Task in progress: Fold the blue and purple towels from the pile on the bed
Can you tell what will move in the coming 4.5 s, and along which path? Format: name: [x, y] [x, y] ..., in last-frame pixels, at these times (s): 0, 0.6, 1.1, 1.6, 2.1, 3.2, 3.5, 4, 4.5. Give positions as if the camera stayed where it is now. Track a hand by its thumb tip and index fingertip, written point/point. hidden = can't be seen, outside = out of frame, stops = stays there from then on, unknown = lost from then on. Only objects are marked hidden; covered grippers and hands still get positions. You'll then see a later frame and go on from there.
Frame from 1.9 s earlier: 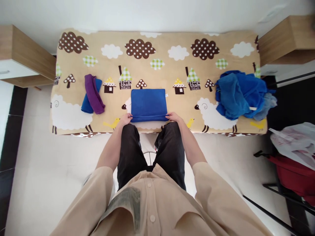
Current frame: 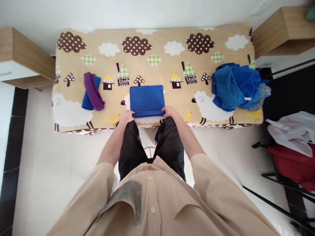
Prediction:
left hand: [133, 118]/[136, 114] [133, 117]/[137, 111] [132, 111]/[134, 108] [133, 111]/[134, 107] [132, 109]/[131, 108] [132, 107]/[132, 106] [131, 108]/[131, 106] [136, 113]/[139, 108] [133, 109]/[136, 105]
right hand: [165, 116]/[161, 112] [164, 118]/[160, 110] [164, 109]/[162, 107] [162, 111]/[161, 108] [163, 107]/[163, 107] [164, 106]/[165, 105] [165, 105]/[163, 104] [160, 111]/[157, 109] [163, 105]/[160, 105]

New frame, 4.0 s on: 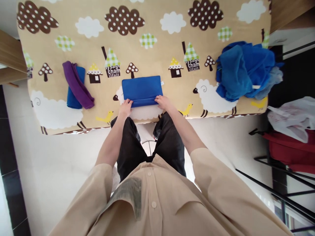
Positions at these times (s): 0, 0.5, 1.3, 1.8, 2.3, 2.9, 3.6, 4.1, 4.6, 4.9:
left hand: [130, 109]/[134, 103] [127, 105]/[130, 99] [124, 98]/[124, 98] [124, 100]/[124, 99] unknown
right hand: [157, 105]/[154, 103] [161, 99]/[157, 98] [159, 95]/[160, 93] [159, 95]/[161, 94] [161, 94]/[162, 93] [158, 102]/[152, 99] [158, 98]/[154, 92] [157, 91]/[160, 86] stops

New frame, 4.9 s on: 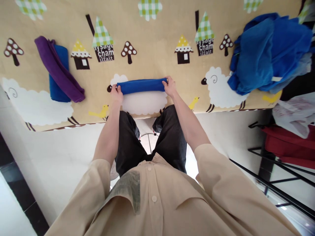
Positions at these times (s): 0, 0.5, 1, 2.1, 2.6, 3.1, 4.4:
bright blue towel: [142, 86] [141, 85] [142, 86] [124, 89] [69, 103] [74, 102] [74, 85]
left hand: [119, 84]/[119, 85] [133, 90]/[130, 81] [136, 93]/[134, 84] [113, 90]/[112, 88] [40, 113]/[36, 103] [48, 109]/[38, 98] [126, 133]/[124, 127]
right hand: [159, 80]/[162, 76] [151, 86]/[149, 78] [150, 84]/[150, 78] [135, 101]/[135, 98] [77, 115]/[80, 110] [81, 115]/[81, 111] [174, 155]/[167, 152]

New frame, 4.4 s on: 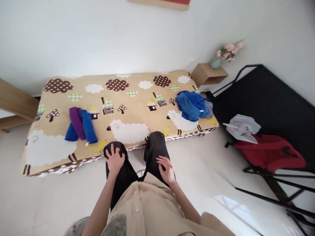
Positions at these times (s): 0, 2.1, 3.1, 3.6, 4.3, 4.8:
faded blue stained towel: [187, 106] hidden [149, 142] [146, 146] [152, 155] [150, 150]
left hand: [122, 154]/[120, 150] [121, 150]/[118, 148] [131, 162]/[133, 154] [136, 167]/[139, 163] [132, 161]/[131, 161] [118, 135]/[120, 134]

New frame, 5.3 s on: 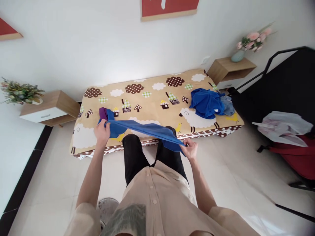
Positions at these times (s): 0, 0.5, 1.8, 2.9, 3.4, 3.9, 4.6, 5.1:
faded blue stained towel: [145, 130] [138, 143] [137, 144] [147, 114] [151, 120] [150, 96] [152, 115] [153, 119]
left hand: [107, 122]/[108, 123] [105, 136]/[104, 140] [92, 146]/[93, 145] [96, 113]/[97, 111] [109, 114]/[109, 114] [107, 103]/[108, 101] [122, 128]/[122, 128] [121, 135]/[122, 135]
right hand: [178, 141]/[185, 146] [177, 149]/[175, 149] [182, 147]/[180, 146] [197, 100]/[198, 101] [193, 104]/[192, 103] [193, 94]/[194, 92] [183, 123]/[183, 123] [186, 125]/[185, 126]

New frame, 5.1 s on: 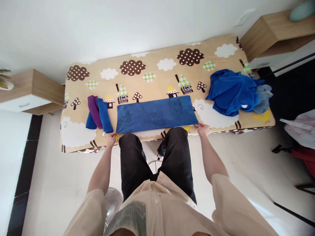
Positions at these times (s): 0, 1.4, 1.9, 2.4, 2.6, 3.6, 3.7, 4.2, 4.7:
left hand: [116, 134]/[118, 133] [119, 138]/[120, 138] [122, 141]/[122, 139] [122, 141]/[123, 140] [121, 128]/[121, 131] [117, 107]/[117, 106] [117, 107]/[117, 106] [137, 117]/[138, 111] [126, 114]/[124, 108]
right hand: [197, 124]/[196, 124] [192, 130]/[194, 124] [157, 119]/[163, 110] [151, 123]/[154, 117] stops

